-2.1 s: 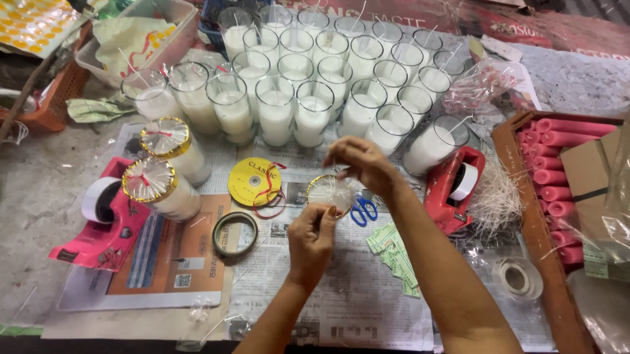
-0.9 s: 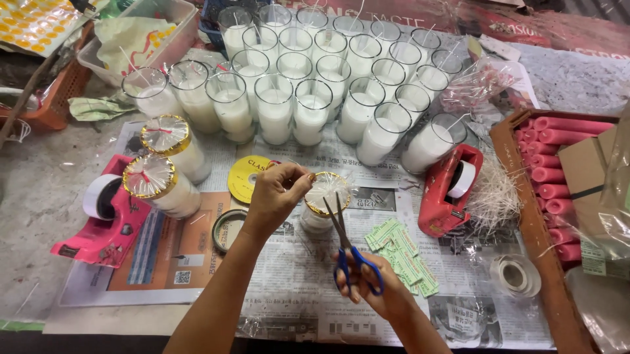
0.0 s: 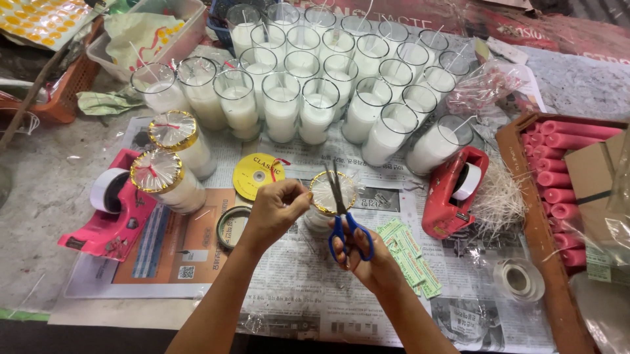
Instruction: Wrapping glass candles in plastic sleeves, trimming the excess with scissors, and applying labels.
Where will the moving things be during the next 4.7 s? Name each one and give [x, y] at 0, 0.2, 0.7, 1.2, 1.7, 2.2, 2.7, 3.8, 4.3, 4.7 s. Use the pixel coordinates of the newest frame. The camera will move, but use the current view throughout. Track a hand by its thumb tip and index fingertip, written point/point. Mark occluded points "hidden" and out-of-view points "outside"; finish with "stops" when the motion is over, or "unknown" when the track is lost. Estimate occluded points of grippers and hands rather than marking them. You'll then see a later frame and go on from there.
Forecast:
blue-handled scissors: [344, 216] [372, 209] [367, 196] [358, 205] stops
thin red ribbon: [276, 169] [276, 169] [276, 169] [276, 169] [239, 202] [182, 285] [220, 282] [337, 210] [335, 167] [328, 162]
left hand: [313, 196]/[312, 205] [295, 228]/[293, 234] [284, 249]/[281, 249] [264, 212]/[262, 205] [276, 191]/[277, 191] [272, 226]/[275, 230] [276, 224]/[275, 208] [328, 194]/[329, 191] [329, 191]/[341, 190] [329, 188]/[335, 185]
right hand: [358, 229]/[333, 222] [386, 229]/[359, 212] [368, 197]/[377, 191] [363, 198]/[368, 200] [306, 258]/[298, 261] [296, 219]/[286, 220] [304, 223]/[301, 224] [361, 199]/[358, 203] [344, 171]/[344, 171] [338, 168]/[334, 169]

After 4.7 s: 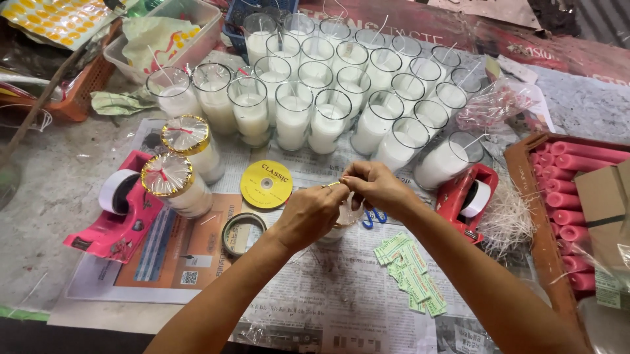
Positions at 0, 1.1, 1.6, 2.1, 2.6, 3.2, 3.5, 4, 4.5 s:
thin red ribbon: [345, 183] [344, 177] [346, 182] [335, 185] [339, 184] [343, 178] [340, 173] stops
left hand: [335, 201]/[342, 198] [335, 196]/[334, 196] [341, 203]/[338, 197] [338, 206]/[337, 198] [336, 200]/[340, 194] [338, 198]/[339, 201] [339, 200]/[340, 203] [339, 209]/[337, 216] [341, 210]/[340, 217]
right hand: [345, 181]/[341, 182] [342, 193]/[341, 190] [348, 198]/[345, 191] [347, 196]/[344, 193] [344, 192]/[346, 190] [345, 190]/[344, 185] [343, 181]/[340, 178] stops

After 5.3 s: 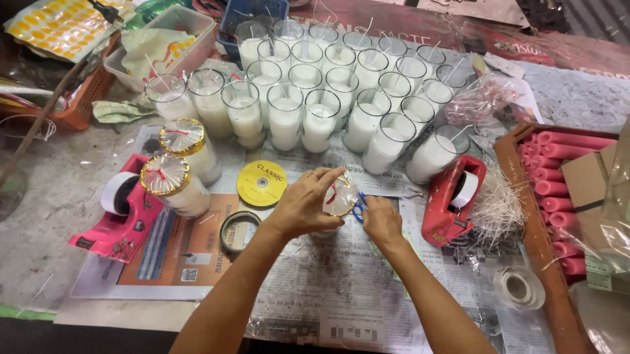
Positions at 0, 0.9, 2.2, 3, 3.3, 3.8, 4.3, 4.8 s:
blue-handled scissors: [359, 205] [374, 236] [325, 217] [320, 213] stops
thin red ribbon: [331, 196] [325, 192] [317, 191] stops
left hand: [341, 222]/[343, 167] [319, 188]/[319, 185] [311, 189]/[311, 193] stops
right hand: [366, 213]/[366, 203] [382, 260]/[366, 235] [337, 223]/[323, 224] [340, 213]/[321, 221] [342, 211]/[321, 219] [346, 214]/[324, 222] [342, 210]/[328, 221] [338, 216]/[331, 226]

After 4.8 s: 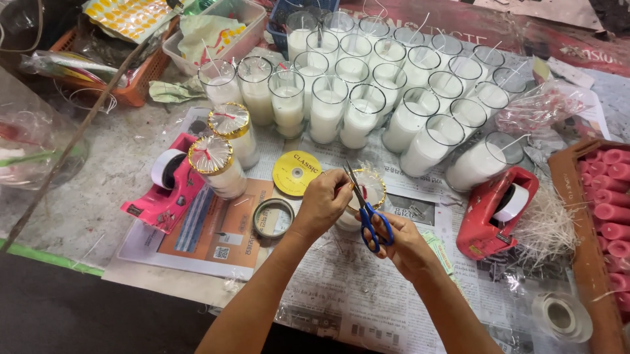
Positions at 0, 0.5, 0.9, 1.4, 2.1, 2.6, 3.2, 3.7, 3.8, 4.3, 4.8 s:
blue-handled scissors: [365, 207] [401, 200] [410, 244] [381, 274] [404, 248] [422, 228] [398, 197] [401, 200] [400, 198] [396, 195] [393, 194]
thin red ribbon: [354, 187] [320, 199] [286, 184] stops
left hand: [351, 185]/[350, 189] [328, 172]/[330, 175] [270, 139]/[276, 121] [159, 91]/[64, 56] [364, 189]/[358, 167] [371, 180]/[371, 174] [373, 177]/[376, 175] [377, 178]/[377, 176] stops
right hand: [374, 213]/[364, 223] [415, 208]/[389, 205] [415, 255]/[401, 251] [382, 285]/[375, 281] [396, 262]/[405, 241] [423, 259]/[427, 223] [405, 217]/[399, 188] [411, 220]/[401, 190] [412, 218]/[402, 190] [409, 213]/[397, 187] [402, 212]/[392, 183]

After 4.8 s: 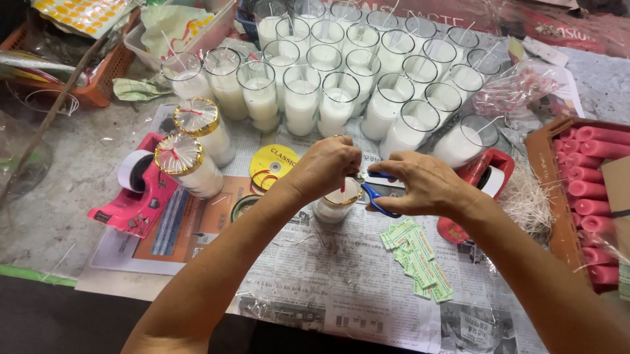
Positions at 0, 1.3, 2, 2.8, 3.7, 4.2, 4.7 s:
blue-handled scissors: [368, 184] [367, 181] [368, 181] [376, 170] [389, 198] [386, 190] [386, 190]
left hand: [357, 169]/[355, 169] [356, 166]/[355, 166] [356, 157]/[354, 156] [359, 150]/[359, 146] [220, 242]/[215, 215] outside [234, 207]/[245, 170]
right hand: [377, 202]/[368, 173] [377, 196]/[369, 175] [382, 200]/[375, 179] [384, 185]/[375, 164] [390, 210]/[394, 200] [403, 251]/[409, 230] [378, 285]/[379, 272]

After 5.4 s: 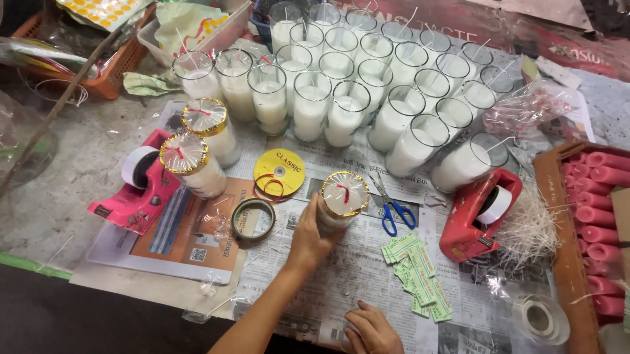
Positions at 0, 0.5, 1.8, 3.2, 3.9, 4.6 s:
plastic-wrapped glass candle with gold rim: [341, 201] [344, 198] [256, 123] [247, 124] stops
white glass candle with long wick: [200, 78] [200, 78] [200, 78] [203, 79] [148, 40] [355, 213]
left hand: [345, 233]/[314, 188] [366, 224]/[323, 176] [282, 135]/[235, 110] [211, 89]/[198, 69] [142, 32]/[126, 30] [345, 225]/[347, 221]
right hand: [347, 327]/[348, 315] [352, 298]/[364, 276] [353, 291]/[357, 279] [354, 289]/[355, 279] [352, 289]/[353, 277] [391, 222]/[398, 212]

